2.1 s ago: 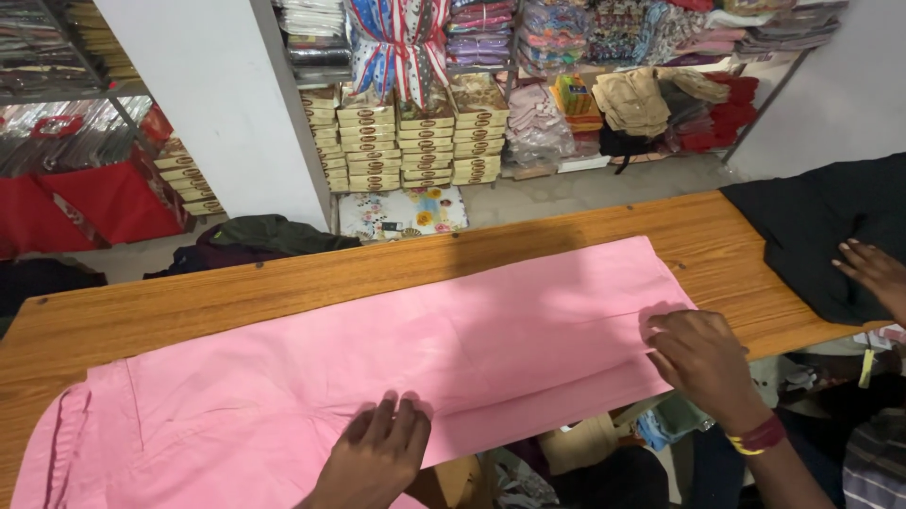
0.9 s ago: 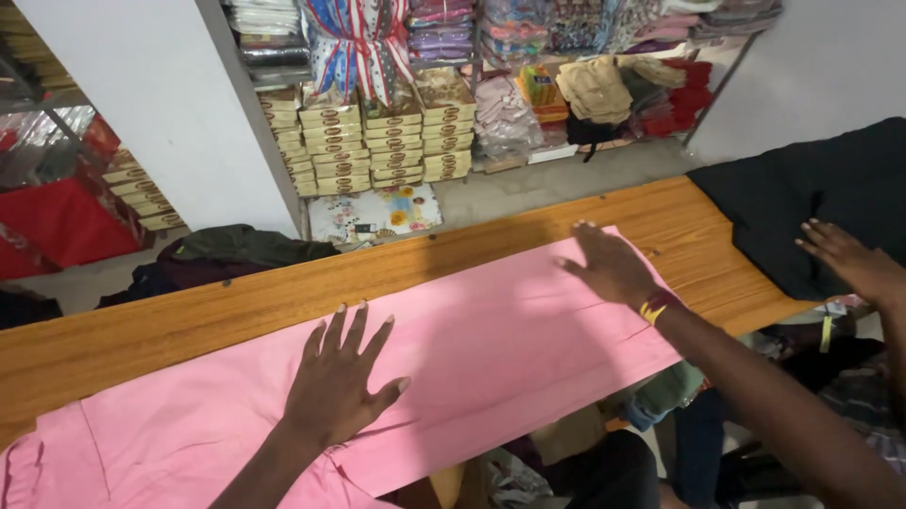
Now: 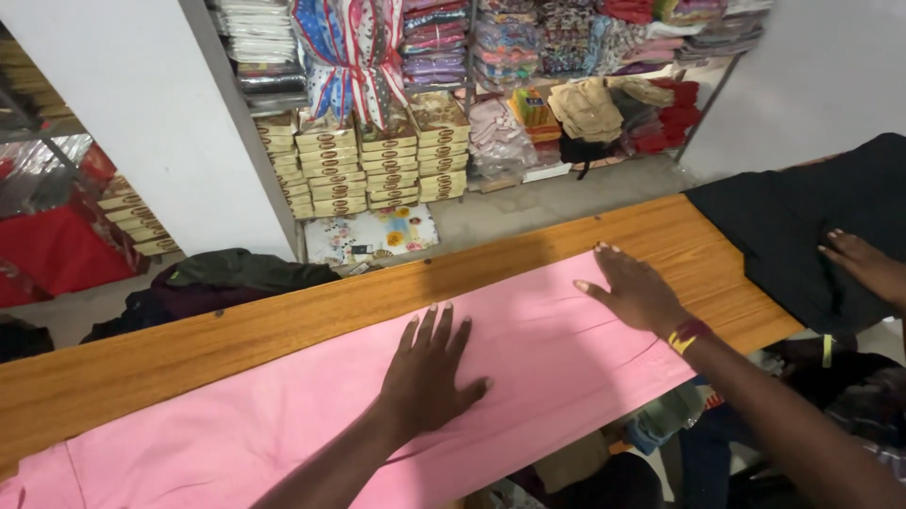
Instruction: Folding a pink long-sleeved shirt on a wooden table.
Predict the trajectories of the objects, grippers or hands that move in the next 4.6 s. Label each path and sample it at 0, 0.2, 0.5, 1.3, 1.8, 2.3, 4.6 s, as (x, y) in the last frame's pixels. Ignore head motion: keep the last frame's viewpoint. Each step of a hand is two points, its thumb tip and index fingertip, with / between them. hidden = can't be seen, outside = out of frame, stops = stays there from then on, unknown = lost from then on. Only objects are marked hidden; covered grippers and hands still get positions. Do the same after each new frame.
pink long-sleeved shirt: (389, 403) (389, 403) (389, 403) (389, 403) (389, 403) (389, 403) (420, 427)
left hand: (487, 384)/(462, 317) (486, 384)/(467, 319) (478, 384)/(468, 324) (167, 453)/(96, 421) (240, 407)/(179, 375) (346, 421)/(311, 360) outside/(103, 479)
right hand: (579, 288)/(600, 248) (565, 282)/(585, 241) (532, 306)/(545, 261) (554, 301)/(563, 260) (592, 283)/(596, 245) (499, 346)/(500, 294) unknown

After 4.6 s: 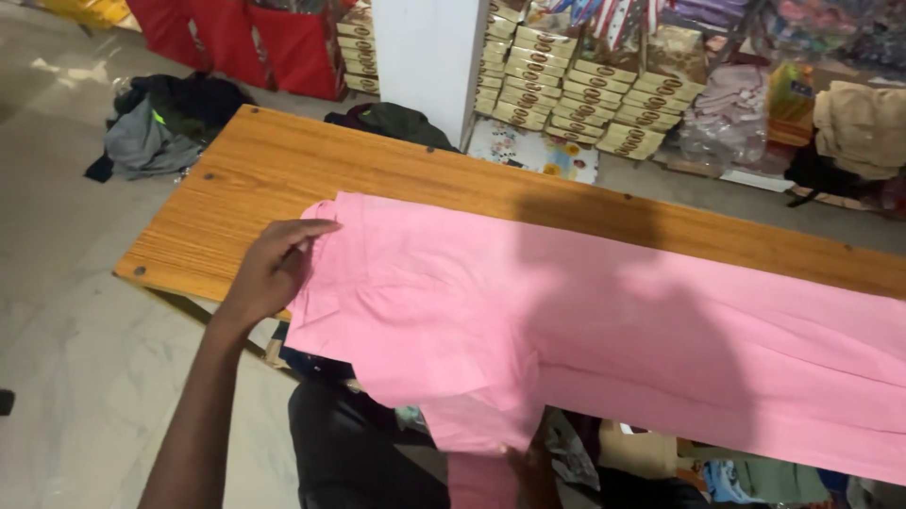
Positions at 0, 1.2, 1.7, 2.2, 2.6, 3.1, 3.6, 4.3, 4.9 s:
left hand: (294, 254)/(330, 229) (338, 255)/(334, 216) (342, 237)/(349, 216) (358, 224)/(347, 207) (339, 218)/(345, 190) unknown

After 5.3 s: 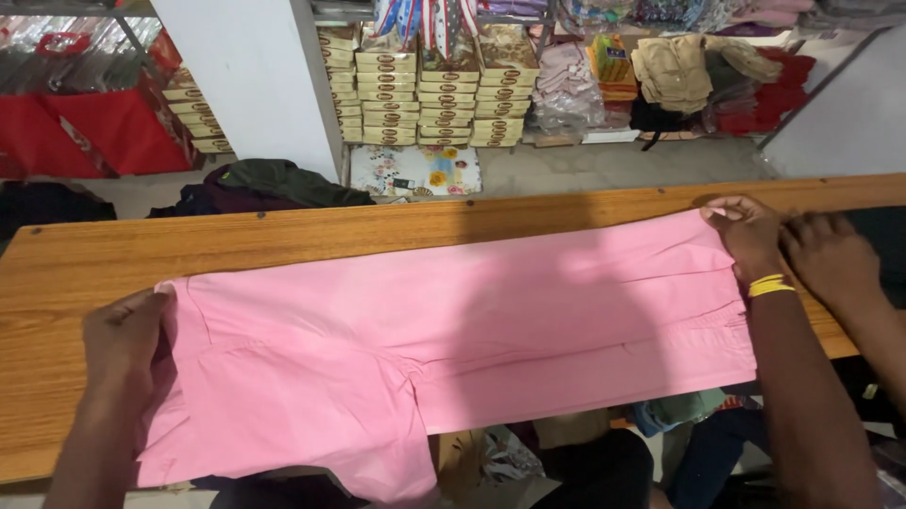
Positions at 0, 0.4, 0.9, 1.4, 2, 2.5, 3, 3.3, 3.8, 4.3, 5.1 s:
left hand: (167, 293)/(171, 313) (160, 286)/(154, 305) (137, 283)/(152, 309) (158, 278)/(170, 304) (167, 338)/(144, 314) (173, 312)/(183, 297) (455, 296)/(455, 246) (486, 339)/(466, 255) (491, 341)/(463, 252) (333, 294)/(268, 245) (269, 326)/(224, 276)
right hand: (704, 211)/(709, 203) (704, 218)/(708, 209) (714, 217)/(719, 214) (701, 208)/(705, 207) (724, 239)/(728, 216) (703, 267)/(698, 251) (531, 276)/(539, 231) (596, 274)/(617, 227) (581, 296)/(603, 247) (648, 287)/(679, 247) (529, 297)/(544, 245)

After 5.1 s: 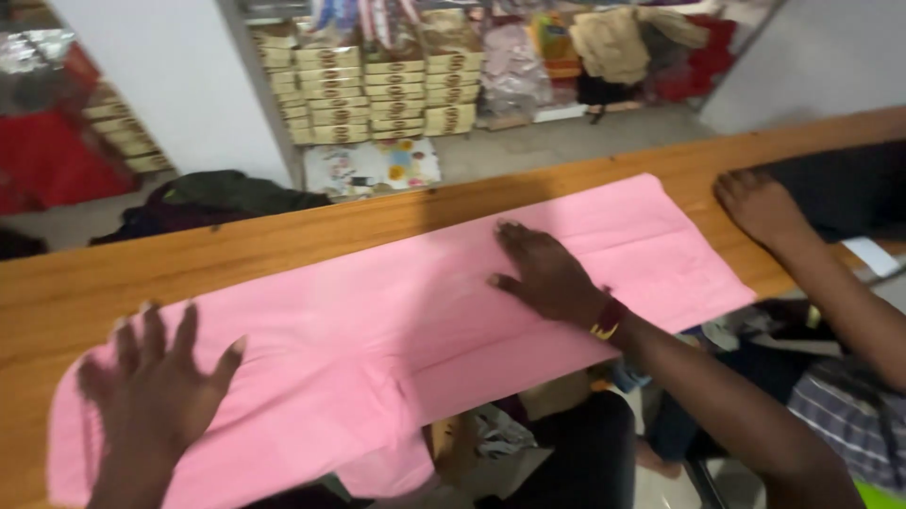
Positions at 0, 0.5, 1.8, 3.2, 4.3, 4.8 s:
pink long-sleeved shirt: (411, 325) (411, 325) (424, 343) (432, 339) (430, 354) (425, 349)
left hand: (240, 347)/(185, 303) (239, 344)/(183, 301) (158, 376)/(174, 333) (163, 373)/(137, 332) (143, 352)/(141, 348) (135, 350)/(126, 350)
right hand: (498, 281)/(505, 228) (652, 243)/(665, 210) (558, 248)/(543, 248) unknown

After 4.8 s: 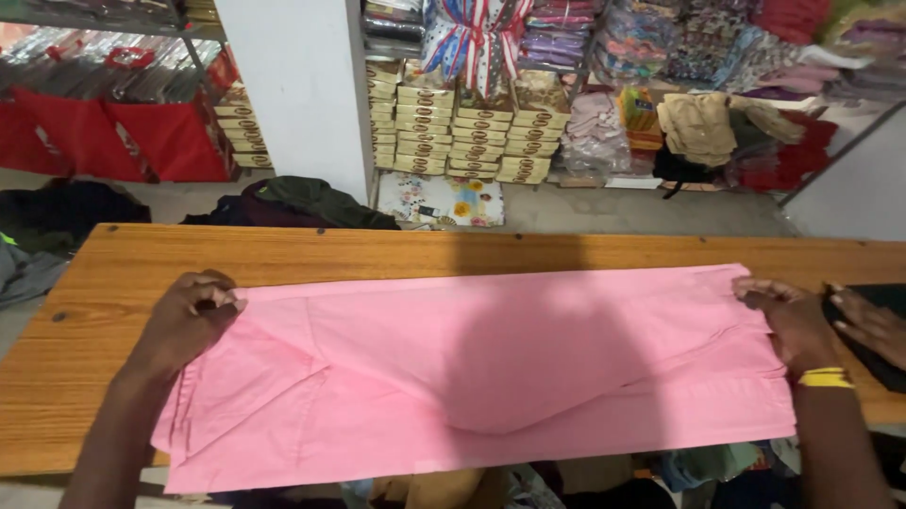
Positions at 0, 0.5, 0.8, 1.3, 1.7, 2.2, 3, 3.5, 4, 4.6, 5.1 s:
pink long-sleeved shirt: (488, 370) (469, 370) (471, 362) (485, 356) (485, 356) (485, 356) (488, 353) (451, 335) (437, 325) (454, 332) (432, 338)
left hand: (242, 308)/(235, 306) (463, 348)/(453, 297) (456, 391)/(453, 318) (461, 421)/(437, 316) (458, 425)/(438, 306) (466, 403)/(438, 310) (518, 401)/(510, 318) (589, 319)/(554, 276) (609, 329)/(596, 275) (614, 333)/(594, 274) (571, 290)/(563, 275)
right hand: (753, 301)/(748, 288) (729, 292)/(734, 287) (740, 287)/(741, 288) (444, 347)/(451, 286) (576, 313)/(596, 264) (610, 307)/(633, 266) (695, 367)/(709, 314) (654, 364)/(670, 312) (718, 313)/(714, 293) (732, 300)/(748, 282) (644, 267)/(628, 236)

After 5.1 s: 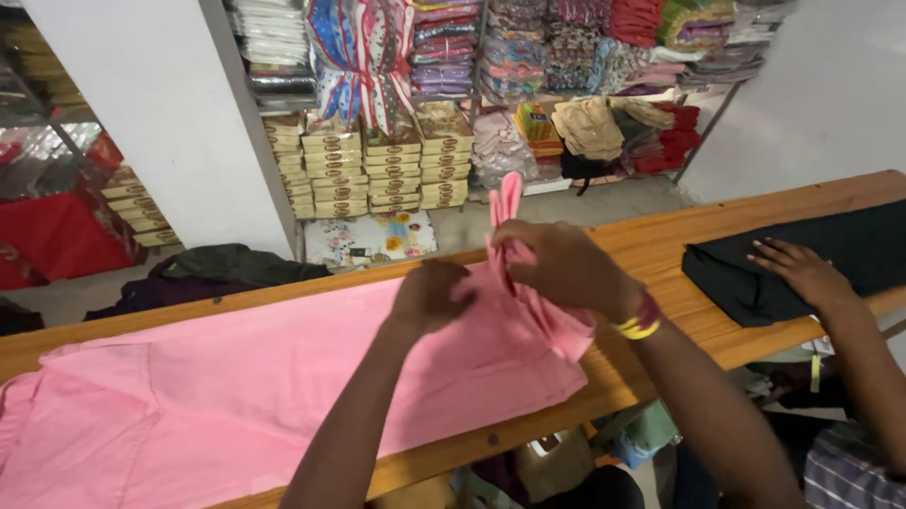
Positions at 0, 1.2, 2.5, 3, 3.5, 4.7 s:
pink long-sleeved shirt: (340, 375) (308, 374) (283, 365) (266, 383) (258, 390) (287, 392)
left hand: (474, 298)/(467, 285) (396, 263)/(387, 248) (335, 321)/(271, 227) (312, 363)/(305, 296) (302, 364)/(289, 307) (416, 322)/(385, 285)
right hand: (512, 265)/(494, 240) (464, 290)/(459, 268) (463, 269)/(463, 250) (448, 286)/(448, 264) (421, 352)/(398, 313) (449, 250)/(451, 224)

